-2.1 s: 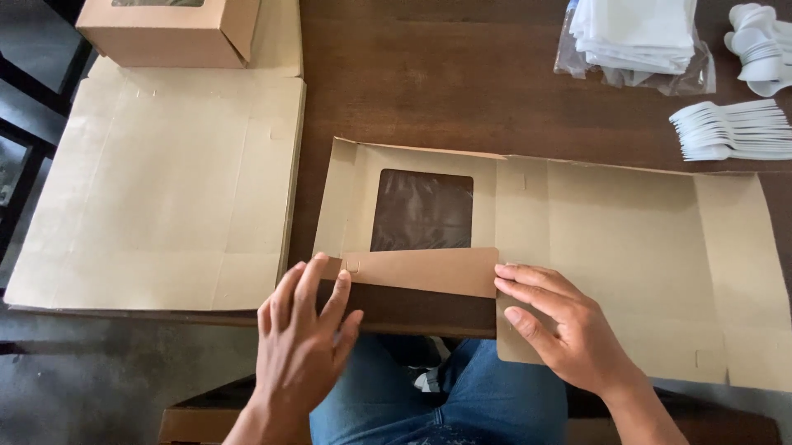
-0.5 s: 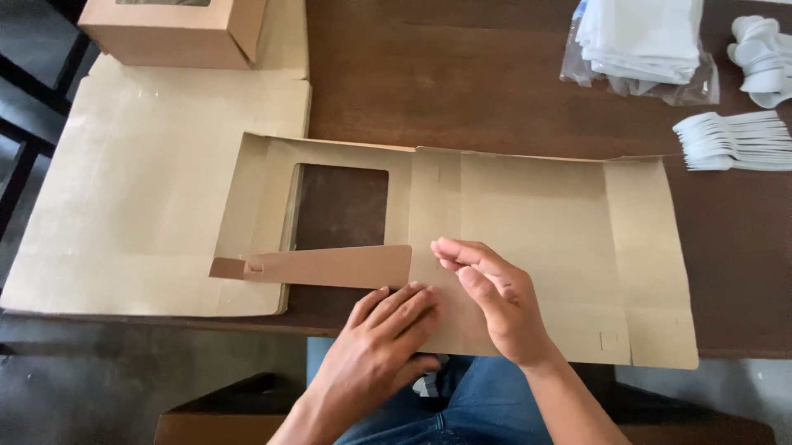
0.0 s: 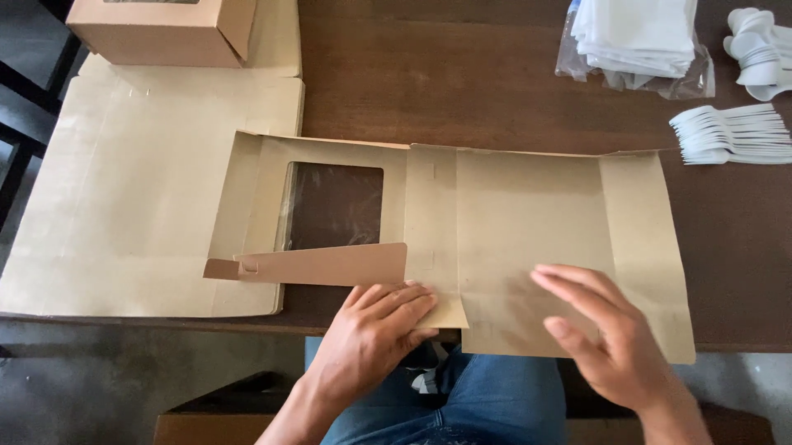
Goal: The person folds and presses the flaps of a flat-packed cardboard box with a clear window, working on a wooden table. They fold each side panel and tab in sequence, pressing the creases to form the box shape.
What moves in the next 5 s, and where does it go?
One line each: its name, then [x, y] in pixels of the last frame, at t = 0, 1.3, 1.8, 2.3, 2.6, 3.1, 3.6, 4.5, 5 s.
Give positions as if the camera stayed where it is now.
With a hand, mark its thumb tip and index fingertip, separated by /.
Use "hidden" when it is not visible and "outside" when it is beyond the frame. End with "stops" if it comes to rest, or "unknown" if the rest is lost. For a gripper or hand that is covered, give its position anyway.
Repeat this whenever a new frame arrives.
left hand: [436, 333]/[434, 301] [419, 273]/[405, 236] [420, 277]/[410, 245] [412, 274]/[413, 258] [411, 274]/[412, 259] [425, 299]/[442, 275] [438, 322]/[455, 283] [450, 333]/[438, 291] [411, 309]/[405, 289]
right hand: [552, 322]/[536, 276] [460, 281]/[459, 242] [459, 280]/[453, 252] [457, 278]/[451, 259] [450, 278]/[451, 266] [454, 280]/[453, 271] [463, 277]/[451, 268] stops

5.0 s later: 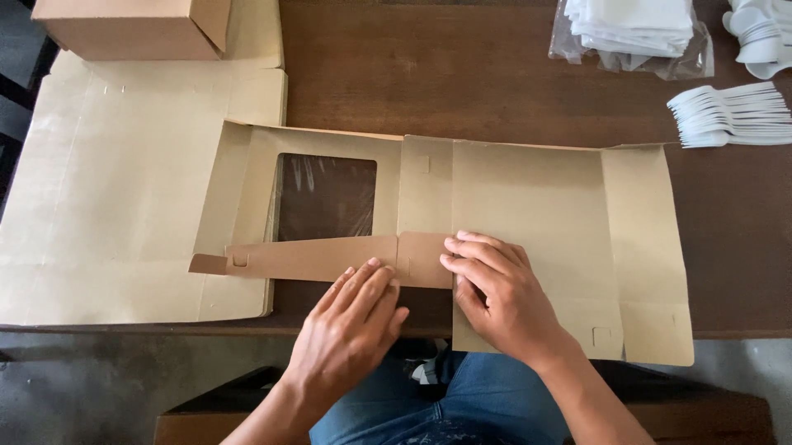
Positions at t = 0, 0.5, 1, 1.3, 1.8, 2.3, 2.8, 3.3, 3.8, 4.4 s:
left hand: [403, 307]/[397, 286] [402, 265]/[402, 248] [390, 255]/[406, 240] [390, 254]/[406, 239] [397, 256]/[408, 239] [424, 277]/[408, 240] [453, 283]/[414, 244] [447, 279]/[412, 241] [408, 277]/[411, 237] [386, 263]/[409, 239]
right hand: [460, 275]/[443, 260] [444, 290]/[434, 274] [400, 306]/[391, 283] [409, 304]/[399, 282] [449, 306]/[439, 290] [470, 307]/[453, 288] [483, 300]/[463, 277] [482, 301]/[464, 278] [475, 306]/[459, 281] [403, 314]/[399, 282]

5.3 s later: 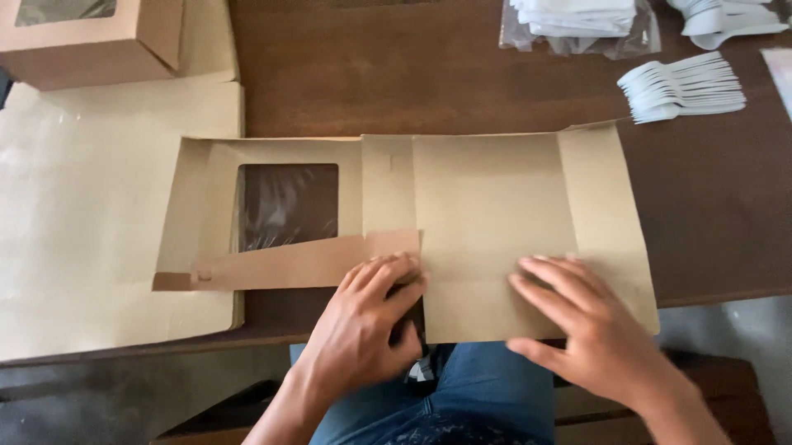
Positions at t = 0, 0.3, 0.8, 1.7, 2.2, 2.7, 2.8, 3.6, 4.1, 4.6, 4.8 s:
left hand: [408, 328]/[427, 281] [442, 348]/[432, 285] [433, 312]/[430, 288] [429, 272]/[423, 271] [426, 270]/[415, 283] [424, 270]/[404, 292] [423, 270]/[405, 289] [468, 309]/[496, 267] [524, 344]/[549, 274] [556, 349]/[581, 276] [564, 348]/[589, 273]
right hand: [511, 345]/[510, 277] [578, 344]/[575, 276] [602, 315]/[580, 281] [585, 275]/[594, 275] [581, 270]/[591, 275] [578, 271]/[590, 273] [577, 271]/[590, 271] [576, 273]/[570, 249] [576, 271]/[568, 251] [601, 272]/[578, 250] [602, 270]/[579, 251]

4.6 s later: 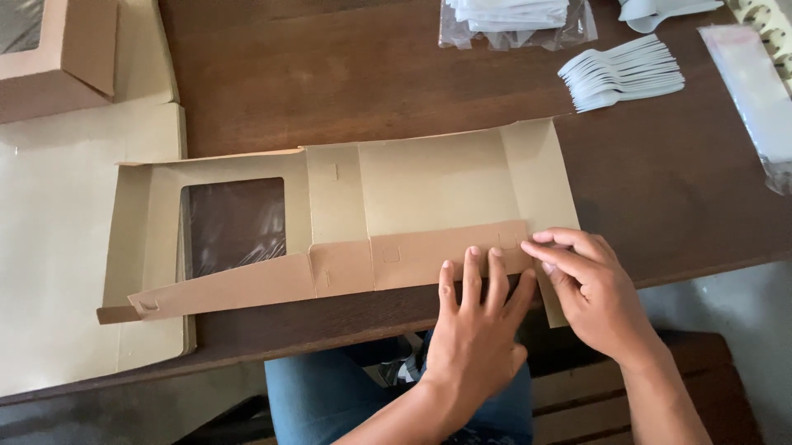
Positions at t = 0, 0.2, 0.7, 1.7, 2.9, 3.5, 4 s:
flat cardboard box with clear window: [368, 222] [368, 223] [357, 202] stops
left hand: [514, 344]/[529, 271] [522, 342]/[536, 266] [514, 308]/[519, 237] [404, 319]/[405, 254] [343, 260]/[365, 246] [345, 262]/[366, 251] [351, 269]/[370, 251]
right hand: [548, 264]/[524, 245] [547, 263]/[525, 246] [532, 229]/[514, 215] [530, 234]/[510, 217] [377, 287]/[366, 271] [448, 273]/[440, 264] [525, 255]/[517, 246]

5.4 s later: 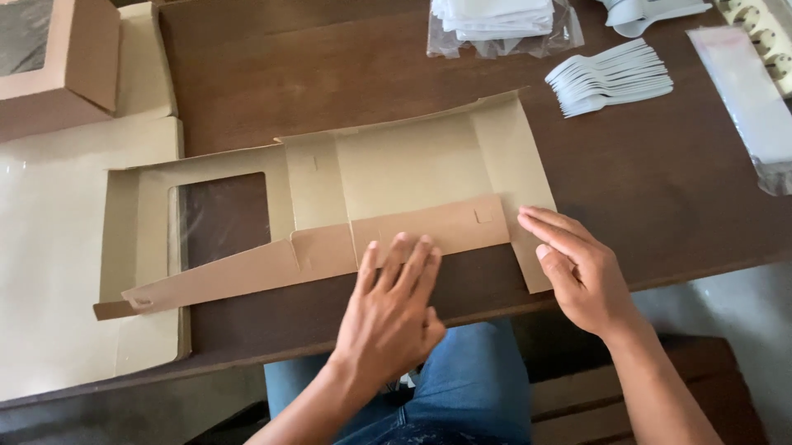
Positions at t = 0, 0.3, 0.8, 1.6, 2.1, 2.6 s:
flat cardboard box with clear window: [348, 208] [346, 209] [343, 212] [323, 224] stops
left hand: [431, 313]/[436, 250] [384, 324]/[385, 261] [372, 327]/[357, 273] [495, 324]/[482, 280] [488, 277]/[478, 275] [486, 276]/[473, 259]
right hand: [548, 249]/[522, 220] [548, 250]/[523, 221] [538, 269]/[530, 240] [543, 313]/[523, 284] [525, 268]/[539, 275] [516, 256]/[543, 263]

